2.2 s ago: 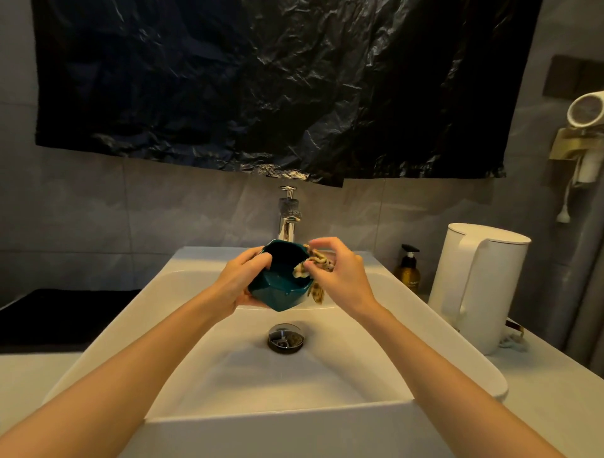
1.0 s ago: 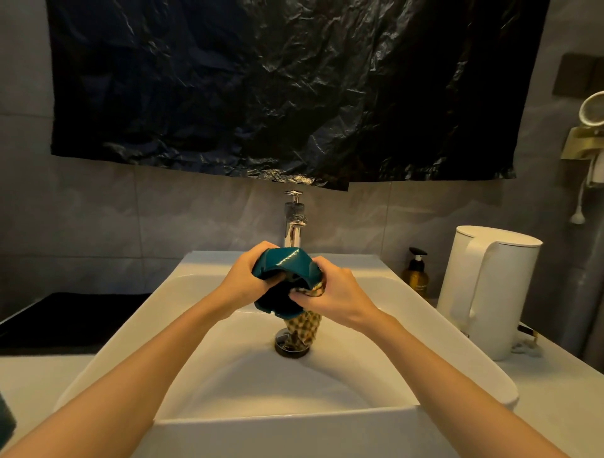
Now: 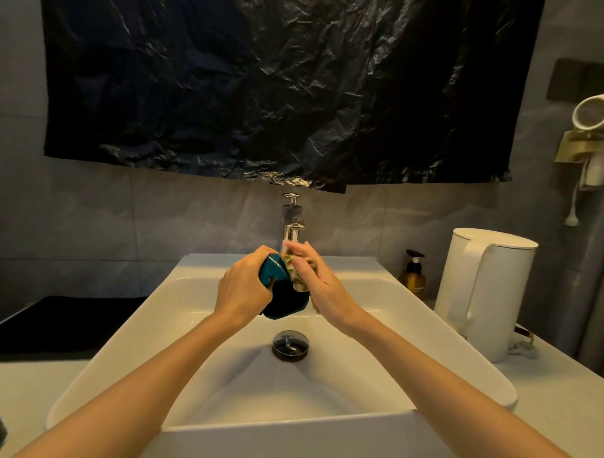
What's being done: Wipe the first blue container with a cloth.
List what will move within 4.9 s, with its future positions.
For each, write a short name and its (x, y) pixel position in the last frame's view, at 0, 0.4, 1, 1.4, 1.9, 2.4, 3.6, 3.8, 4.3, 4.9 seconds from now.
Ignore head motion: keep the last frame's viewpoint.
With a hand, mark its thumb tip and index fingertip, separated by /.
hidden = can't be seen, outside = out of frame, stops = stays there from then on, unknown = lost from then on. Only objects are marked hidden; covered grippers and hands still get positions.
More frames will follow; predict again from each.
checkered cloth: (298, 275) (307, 281) (306, 265) (298, 272) (289, 275) (292, 270) (295, 277) (289, 276) (301, 271) (291, 270)
right hand: (295, 259)/(284, 246) (305, 262)/(299, 244) (295, 257)/(290, 250) (294, 264)/(284, 254) (289, 266)/(275, 255) (292, 259)/(278, 248) (275, 288)/(279, 253) (282, 266)/(274, 250) (296, 265)/(295, 256) (288, 264)/(284, 251)

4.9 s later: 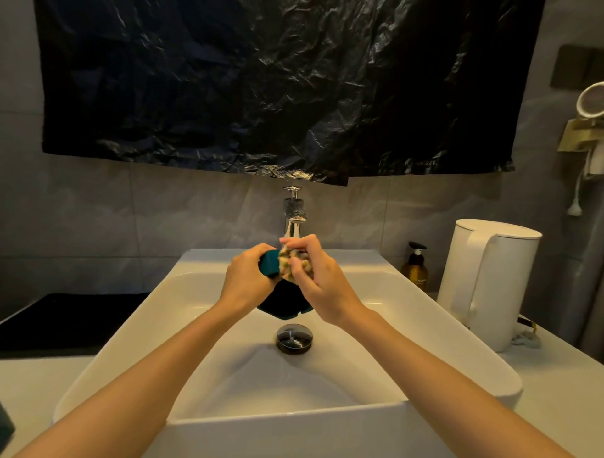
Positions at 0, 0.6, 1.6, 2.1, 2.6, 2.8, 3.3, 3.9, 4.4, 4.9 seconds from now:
teal faceted ceramic container: (282, 286) (282, 269) (288, 291) (283, 289) (279, 272) (280, 286) (281, 268) (276, 282) (276, 273) (277, 277)
checkered cloth: (293, 263) (308, 253) (300, 266) (298, 265) (308, 259) (298, 265) (312, 258) (299, 267) (303, 261) (297, 262)
left hand: (283, 269)/(279, 250) (283, 257)/(276, 245) (288, 274)/(287, 256) (284, 269)/(283, 252) (280, 258)/(274, 243) (285, 269)/(283, 251) (279, 253)/(274, 240) (279, 265)/(273, 249) (281, 257)/(273, 240) (285, 262)/(281, 242)
right hand: (291, 257)/(286, 245) (300, 246)/(300, 234) (301, 274)/(297, 246) (286, 265)/(287, 249) (297, 259)/(296, 245) (287, 263)/(285, 250) (291, 261)/(302, 235) (281, 276)/(287, 249) (293, 261)/(293, 246) (287, 260)/(285, 244)

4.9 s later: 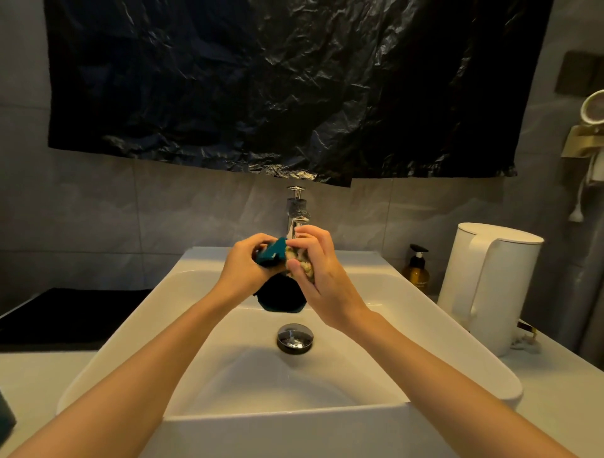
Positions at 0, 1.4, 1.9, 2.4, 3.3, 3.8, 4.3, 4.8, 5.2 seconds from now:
teal faceted ceramic container: (279, 276) (276, 266) (285, 268) (277, 266) (293, 260) (306, 261) (285, 255) (285, 273) (281, 279)
checkered cloth: (300, 262) (304, 257) (316, 254) (304, 260) (324, 251) (318, 257) (296, 270) (318, 277) (318, 286)
left hand: (288, 261)/(285, 241) (276, 248)/(266, 237) (286, 259)/(279, 249) (283, 255)/(273, 242) (297, 256)/(296, 249) (290, 240)/(310, 258) (280, 242)/(286, 247) (282, 240)/(289, 252) (283, 247)/(288, 258)
right hand: (291, 259)/(288, 243) (293, 264)/(295, 232) (304, 261)/(308, 235) (292, 268)/(295, 236) (315, 254)/(318, 228) (317, 262)/(316, 234) (283, 283)/(290, 245) (306, 253)/(319, 244) (302, 263)/(301, 241)

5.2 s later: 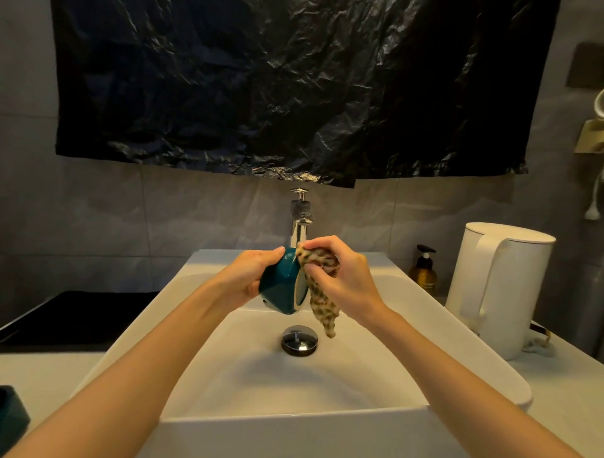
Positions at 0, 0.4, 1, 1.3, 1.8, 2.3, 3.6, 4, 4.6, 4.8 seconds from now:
teal faceted ceramic container: (284, 281) (281, 280) (286, 277) (289, 279) (288, 256) (285, 252) (285, 270) (290, 268) (284, 264) (291, 266)
checkered cloth: (321, 288) (310, 271) (326, 282) (326, 254) (330, 291) (325, 285) (316, 286) (324, 280) (316, 274) (327, 281)
left hand: (286, 249)/(291, 260) (285, 247)/(291, 259) (285, 244)/(295, 257) (287, 245)/(297, 258) (269, 227)/(283, 234) (265, 228)/(278, 233) (280, 242)/(291, 250) (280, 241)/(295, 247) (275, 237)/(290, 244) (279, 239)/(294, 245)
right hand: (305, 265)/(303, 243) (302, 274)/(294, 256) (317, 253)/(310, 239) (319, 252)/(310, 241) (325, 254)/(323, 243) (322, 255)/(322, 240) (306, 254)/(300, 238) (310, 253)/(309, 240) (308, 264)/(300, 253) (317, 258)/(310, 249)

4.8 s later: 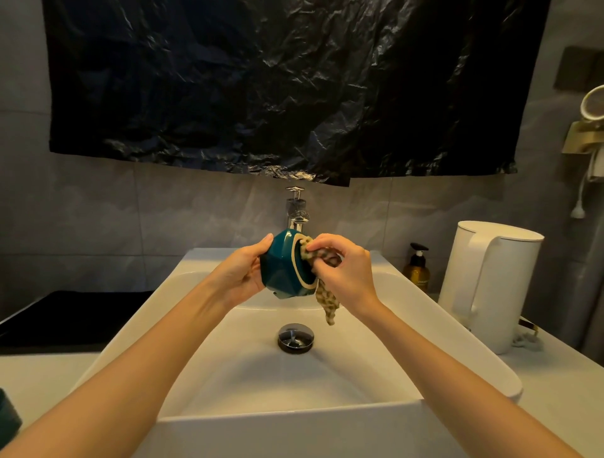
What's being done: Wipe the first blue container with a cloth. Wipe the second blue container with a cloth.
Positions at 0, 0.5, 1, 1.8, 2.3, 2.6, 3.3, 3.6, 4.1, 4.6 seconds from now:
teal faceted ceramic container: (288, 264) (291, 266) (299, 260) (398, 326) (361, 337) (167, 385) outside outside outside outside
teal faceted ceramic container: (9, 417) (9, 417) (9, 417) (9, 417) (9, 417) (9, 417) (9, 417) (9, 417) (9, 417) outside
checkered cloth: (325, 279) (327, 277) (356, 272) outside (581, 453) stops
left hand: (276, 238)/(290, 243) (280, 240)/(294, 244) (293, 230)/(305, 237) (403, 310)/(402, 304) (355, 343)/(354, 335) (159, 414)/(163, 395) unknown
right hand: (313, 256)/(306, 247) (314, 251)/(308, 240) (337, 233)/(337, 221) (533, 404)/(516, 383) (383, 351)/(355, 275) (207, 411)/(190, 344) outside outside outside outside

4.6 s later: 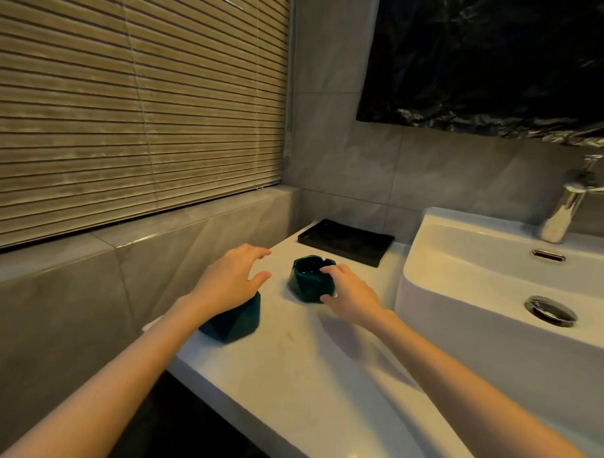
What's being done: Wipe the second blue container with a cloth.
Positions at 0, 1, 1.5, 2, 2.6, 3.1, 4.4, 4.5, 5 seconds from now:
teal faceted ceramic container: (312, 279) (331, 232) (460, 234) (579, 275) outside (595, 271) (586, 285) (584, 280) (555, 263)
left hand: (273, 269)/(273, 246) (331, 226)/(330, 218) (465, 224)/(471, 206) (597, 281)/outside (596, 278)/outside outside (598, 269)/(601, 243) (597, 261)/(597, 237) (574, 252)/(587, 221)
right hand: (321, 293)/(320, 265) (344, 249)/(344, 235) (519, 224)/(522, 213) outside outside outside outside outside (584, 263)/(600, 254)

